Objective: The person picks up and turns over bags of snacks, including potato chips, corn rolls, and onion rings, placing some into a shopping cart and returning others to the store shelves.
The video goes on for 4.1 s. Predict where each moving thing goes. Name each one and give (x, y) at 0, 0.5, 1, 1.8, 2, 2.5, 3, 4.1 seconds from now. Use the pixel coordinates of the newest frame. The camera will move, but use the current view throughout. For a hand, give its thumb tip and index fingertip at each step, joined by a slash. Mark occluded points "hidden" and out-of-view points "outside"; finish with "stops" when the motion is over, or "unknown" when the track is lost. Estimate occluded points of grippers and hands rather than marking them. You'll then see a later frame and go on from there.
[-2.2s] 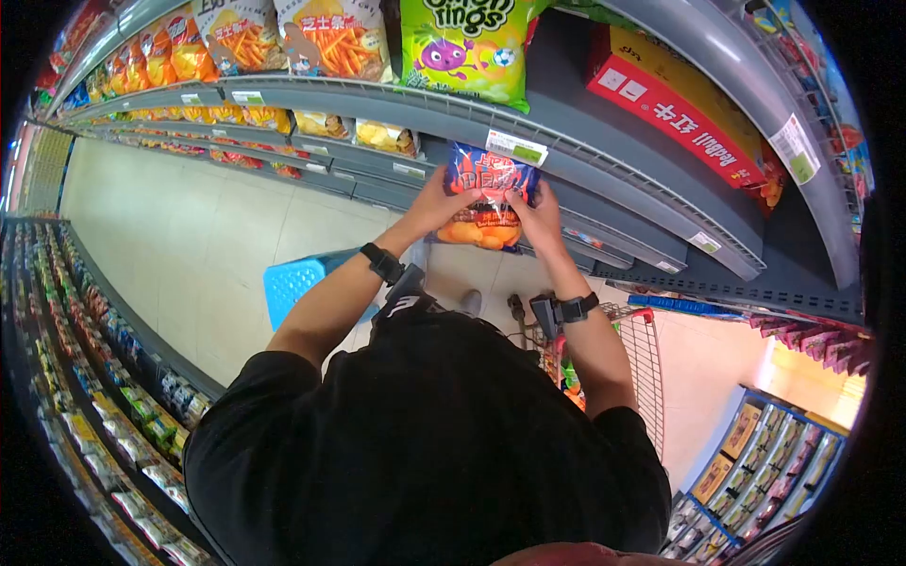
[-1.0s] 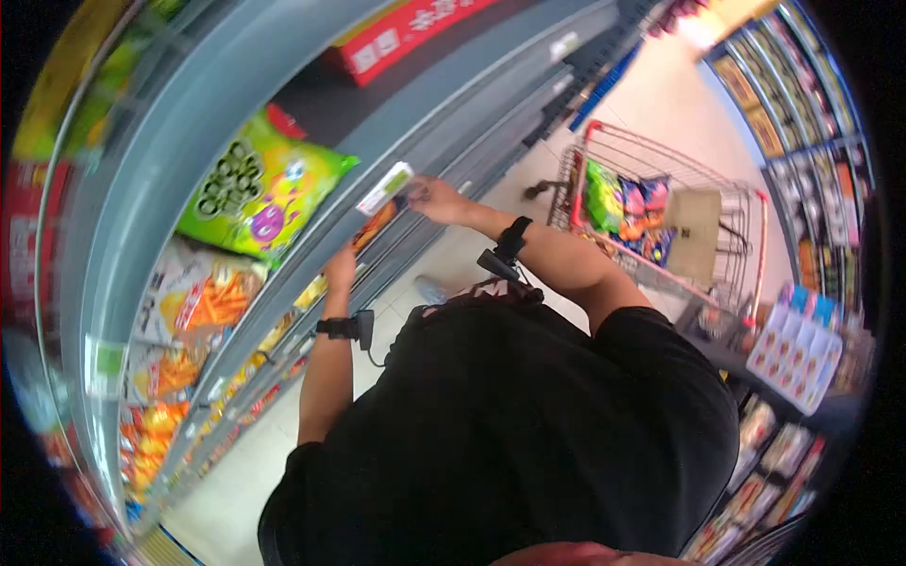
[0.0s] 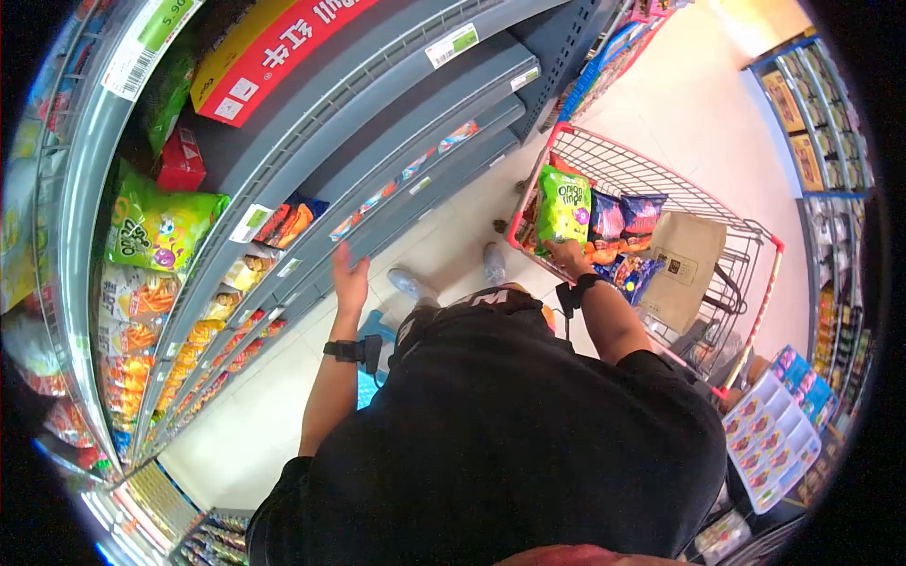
green onion rings bag: (565, 208) (558, 211) (428, 239) (281, 355) (290, 375) (280, 375) (285, 326) (277, 357)
left hand: (366, 259)/(344, 242) (378, 287)/(371, 269) (368, 312)/(368, 291) (287, 353)/(283, 329) (295, 375)/(289, 341) (281, 373)/(280, 340) (292, 362)/(275, 336) (266, 351)/(265, 324)
right hand: (542, 241)/(553, 251) (563, 225)/(563, 234) (471, 255)/(475, 271) (315, 349)/(318, 326) (309, 361)/(310, 319) (301, 361)/(306, 321) (298, 319)/(306, 288) (298, 336)/(308, 297)

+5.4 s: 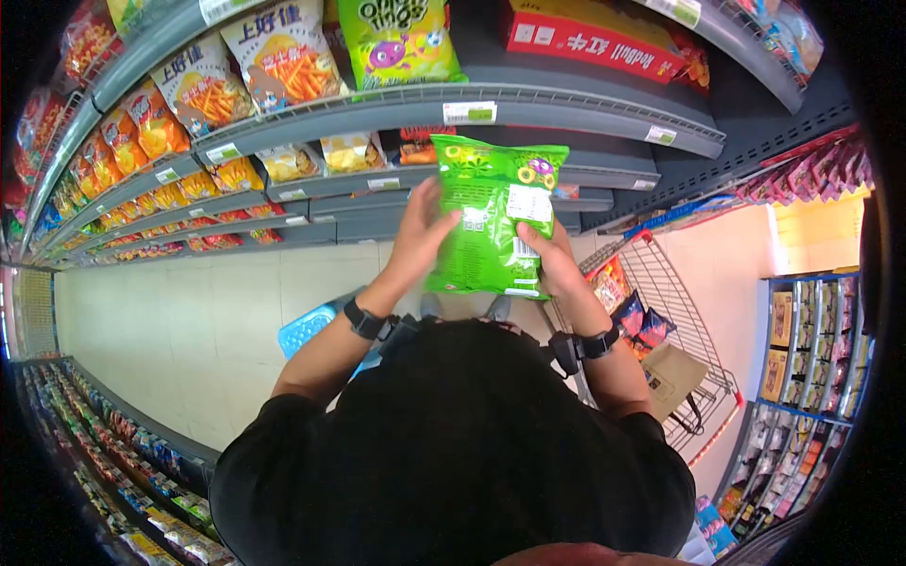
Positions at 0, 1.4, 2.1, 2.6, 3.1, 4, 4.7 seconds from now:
green onion rings bag: (494, 216) (588, 63) (527, 35) (515, 32) (530, 61) stops
red and yellow striped prawn crackers bag: (609, 287) (609, 287) (609, 287) (609, 287) (609, 287) (603, 291) (648, 271)
left hand: (454, 211)/(442, 182) (555, 84)/(538, 48) (509, 12)/(477, 4) (508, 27)/(483, 18) (555, 118)/(554, 94) (477, 290)/(482, 282) (503, 268)/(507, 258)
right hand: (519, 225)/(518, 207) (621, 103)/(635, 78) (559, 39)/(575, 21) (642, 164)/(644, 151) (656, 313)/(654, 315) (610, 292)/(607, 299) (645, 286)/(645, 288)

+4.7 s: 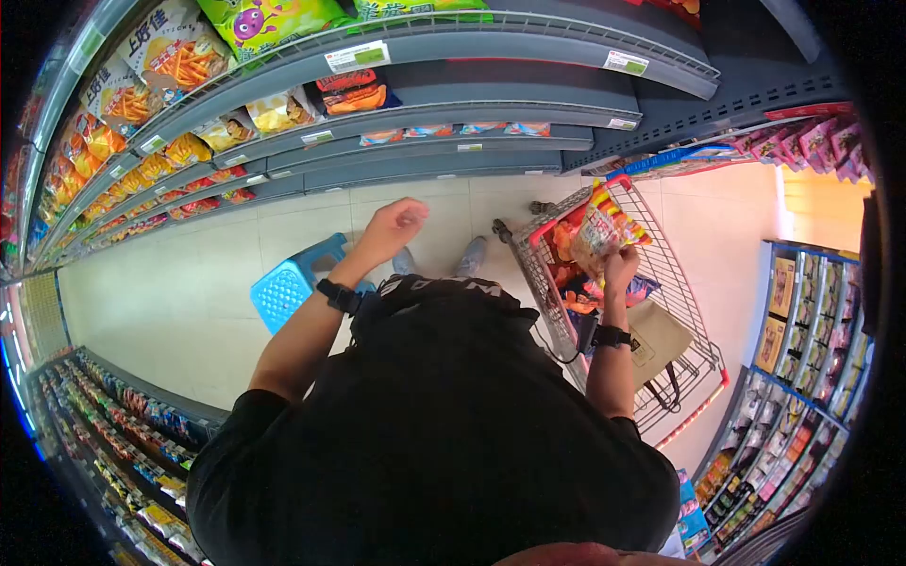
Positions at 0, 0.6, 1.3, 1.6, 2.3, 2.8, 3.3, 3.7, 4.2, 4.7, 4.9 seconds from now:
red and yellow striped prawn crackers bag: (604, 231) (293, 230) (214, 245) (184, 239) (222, 251) (309, 246) (524, 265) (642, 238) (652, 191) (633, 106) (632, 96)
left hand: (421, 224)/(426, 213) (342, 225)/(339, 178) (253, 233)/(238, 200) (256, 246)/(234, 207) (260, 233)/(263, 193) (323, 206)/(341, 192) (499, 225)/(499, 203) (615, 249)/(613, 211) (623, 202)/(627, 175) (604, 110)/(609, 90) (618, 86)/(602, 81)
right hand: (614, 243)/(614, 245) (413, 222)/(430, 179) (295, 224)/(313, 194) (264, 238)/(267, 193) (294, 228)/(318, 198) (366, 232)/(387, 211) (553, 258)/(540, 235) (615, 268)/(641, 235) (656, 205)/(658, 190) (660, 183)/(663, 173) (650, 241)/(651, 234)

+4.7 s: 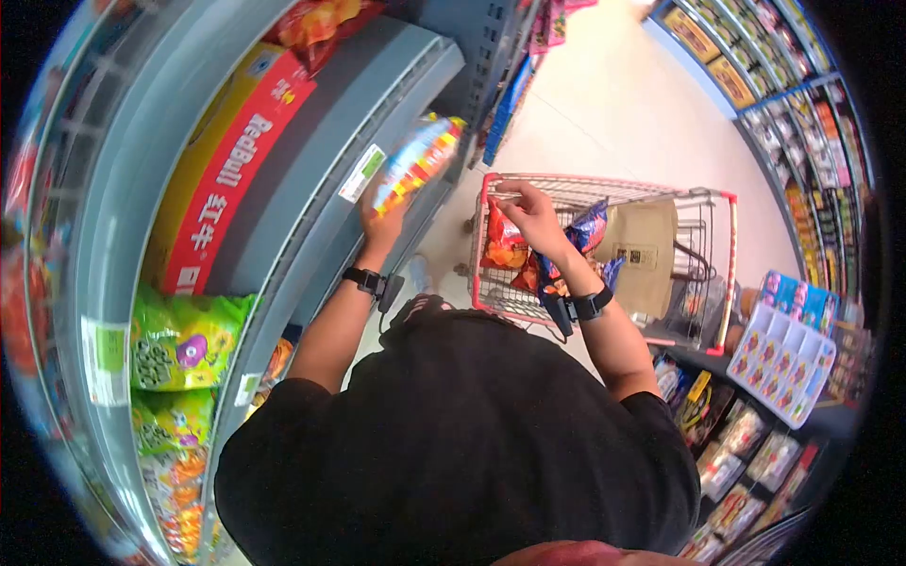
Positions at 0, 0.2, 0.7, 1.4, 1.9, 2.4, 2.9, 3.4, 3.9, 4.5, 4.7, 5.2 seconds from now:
red and yellow striped prawn crackers bag: (416, 164) (411, 143) (414, 131) (403, 139) stops
dark blue barbecue chips bag: (551, 273) (551, 273) (551, 273) (551, 273) (551, 273) (551, 273) (559, 275) (551, 276) (461, 337) (393, 449) (390, 454) (386, 391)
left hand: (405, 191)/(389, 172) (393, 152)/(381, 154) (387, 127)/(376, 129) (450, 329)/(430, 312) (423, 386)/(403, 373) (408, 397)/(396, 383) (470, 383)/(463, 373) (486, 377)/(479, 368) (460, 428)/(420, 415) (384, 496)/(364, 478) (377, 502)/(358, 482) (368, 450)/(342, 443)
right hand: (502, 206)/(498, 189) (548, 239)/(545, 229) (582, 284)/(585, 277) (550, 244)/(545, 227) (564, 268)/(563, 264) (570, 300)/(569, 296) (582, 265)/(576, 250) (565, 255)/(567, 254) (491, 333)/(493, 329) (391, 471)/(378, 439) (385, 474)/(375, 444) (380, 413)/(374, 391)

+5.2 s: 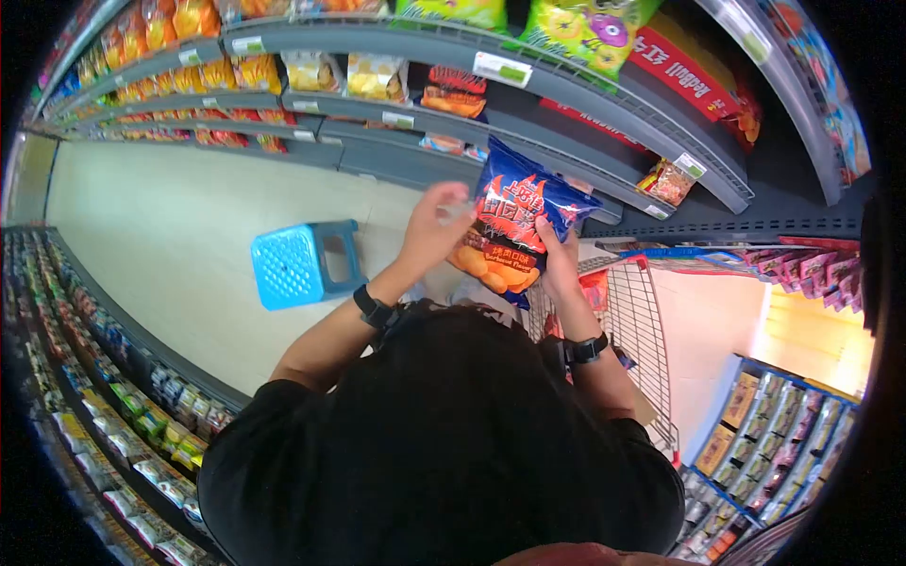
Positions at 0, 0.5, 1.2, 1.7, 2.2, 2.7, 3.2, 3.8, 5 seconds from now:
dark blue barbecue chips bag: (520, 222) (557, 195) (589, 207) (578, 224) (577, 197) (560, 186) (539, 134) (527, 125) (534, 117)
left hand: (475, 218)/(466, 186) (570, 196)/(551, 168) (602, 188)/(595, 179) (599, 197)/(588, 201) (587, 204)/(567, 168) (566, 168)/(554, 171) (548, 111)/(537, 100) (537, 107)/(519, 98) (480, 205)/(475, 185)
right hand: (542, 219)/(543, 209) (603, 219)/(613, 192) (620, 217)/(608, 209) (614, 228)/(594, 226) (590, 210)/(594, 195) (594, 197)/(591, 190) (569, 124)/(574, 119) (560, 128)/(566, 123) (582, 282)/(578, 290)

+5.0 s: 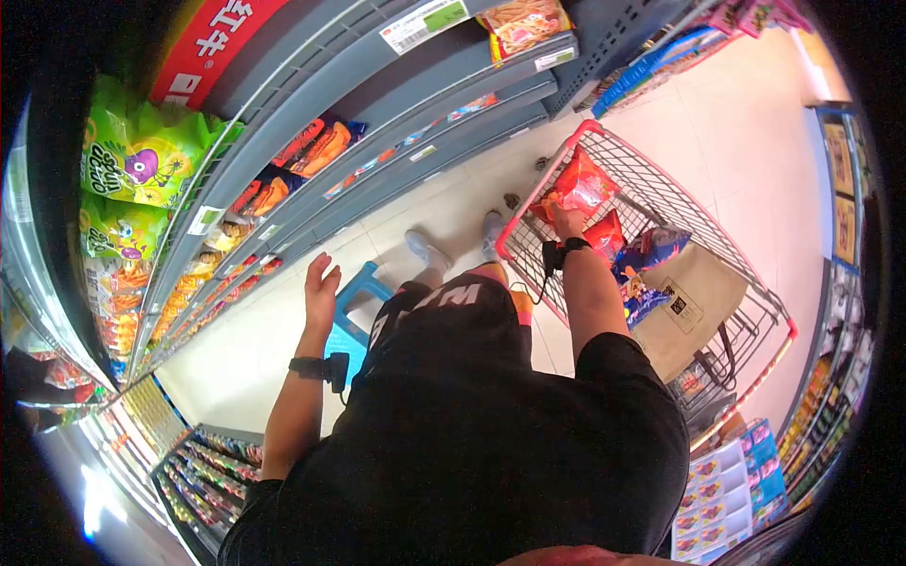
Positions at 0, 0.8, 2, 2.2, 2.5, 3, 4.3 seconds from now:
red tomato chips bag: (578, 188) (586, 185) (281, 360) (329, 371) (434, 350) (570, 305) (555, 316)
left hand: (336, 274)/(325, 255) (334, 315)/(334, 300) (279, 379)/(279, 349) (309, 394)/(311, 357) (408, 398)/(384, 328) (504, 346)/(473, 292) (537, 328)/(532, 267)
right hand: (550, 198)/(558, 203) (580, 200)/(578, 202) (297, 400)/(305, 399) (334, 405)/(340, 368) (453, 375)/(468, 329) (585, 349)/(601, 301) (589, 368)/(599, 302)

